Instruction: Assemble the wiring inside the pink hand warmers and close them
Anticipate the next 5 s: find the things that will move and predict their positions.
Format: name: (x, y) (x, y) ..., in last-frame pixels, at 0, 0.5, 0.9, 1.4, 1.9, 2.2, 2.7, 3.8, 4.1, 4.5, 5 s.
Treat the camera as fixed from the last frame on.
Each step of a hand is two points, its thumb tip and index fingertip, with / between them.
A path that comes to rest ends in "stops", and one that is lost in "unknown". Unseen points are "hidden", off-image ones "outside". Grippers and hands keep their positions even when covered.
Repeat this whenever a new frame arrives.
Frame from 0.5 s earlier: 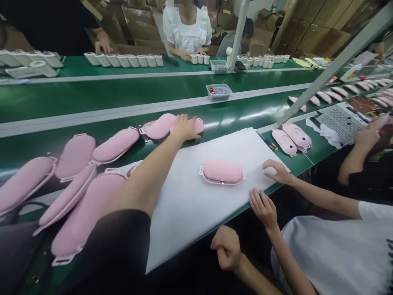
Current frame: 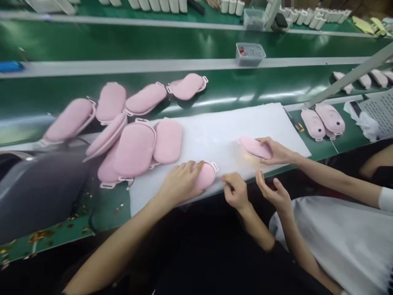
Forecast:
pink hand warmer: (201, 176) (186, 181) (182, 182) (184, 186) (186, 184) (181, 187) (184, 184) (191, 179) (184, 183) stops

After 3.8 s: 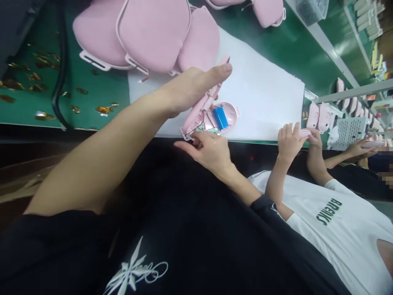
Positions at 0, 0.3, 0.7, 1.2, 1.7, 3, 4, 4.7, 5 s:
pink hand warmer: (210, 116) (211, 115) (212, 118) (212, 117) (213, 120) (216, 120) (218, 120) (210, 120) (210, 116)
right hand: (179, 146)/(192, 143) (191, 135)/(189, 140) (208, 130)/(203, 132) (210, 131)/(207, 132) (210, 129)/(205, 131) (214, 124)/(206, 130) (212, 125)/(209, 124) (210, 132)/(203, 133) (205, 131)/(205, 134)

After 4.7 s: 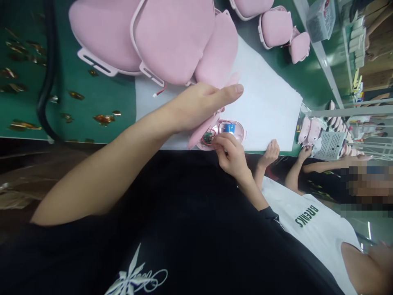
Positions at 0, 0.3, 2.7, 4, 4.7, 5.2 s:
pink hand warmer: (215, 129) (216, 127) (201, 130) (212, 125) (209, 124) (214, 123)
pink hand warmer: (276, 28) (276, 28) (251, 80) (247, 74) stops
pink hand warmer: (300, 47) (300, 47) (277, 103) (267, 107) stops
right hand: (216, 145)/(209, 145) (214, 147)/(212, 147) (238, 125)/(234, 112) (190, 162)/(187, 154) (219, 145)/(216, 148) (217, 142)/(209, 145)

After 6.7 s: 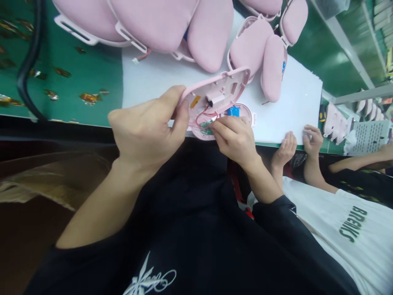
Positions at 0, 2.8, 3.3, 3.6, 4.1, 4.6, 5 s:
pink hand warmer: (217, 107) (323, 136) (330, 146) stops
pink hand warmer: (294, 20) (294, 20) (259, 56) (239, 75) (210, 104) (211, 109) (206, 108)
left hand: (182, 98)/(184, 93) (263, 125)/(275, 111) unknown

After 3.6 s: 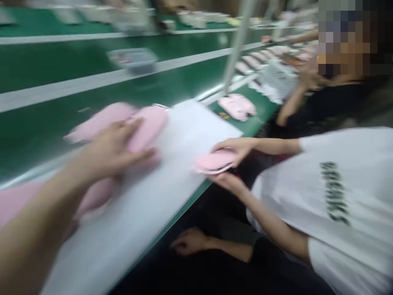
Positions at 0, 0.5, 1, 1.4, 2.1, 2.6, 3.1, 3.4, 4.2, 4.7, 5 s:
pink hand warmer: (133, 164) (129, 212) (140, 212) (143, 211) (156, 208) (160, 206) (161, 203) (160, 202) (164, 203) (162, 204) (159, 202)
right hand: (180, 197)/(182, 202) (145, 219)/(134, 214) (128, 228)/(123, 222) (83, 233)/(111, 229) (128, 225)/(128, 216) (132, 227)/(130, 228) (123, 215)/(122, 221) (121, 216)/(120, 225) (125, 222)/(119, 231) (128, 222)/(117, 233) (126, 220)/(118, 229)

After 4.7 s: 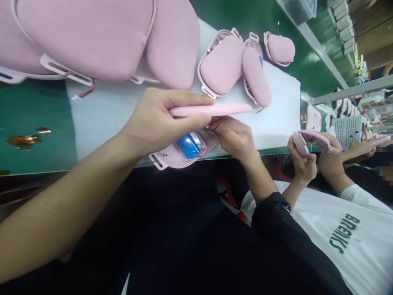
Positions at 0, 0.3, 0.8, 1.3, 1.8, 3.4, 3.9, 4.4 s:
pink hand warmer: (194, 135) (193, 132) (193, 132) (194, 132) (196, 135) hidden (204, 129) (203, 133)
left hand: (209, 117)/(214, 103) (204, 109)/(210, 97) (204, 105)/(208, 94) (204, 107)/(208, 95) (205, 109)/(210, 96) unknown
right hand: (217, 130)/(205, 130) (217, 128)/(211, 128) (210, 126)/(205, 119) (210, 122)/(208, 123) (214, 122)/(211, 124) unknown

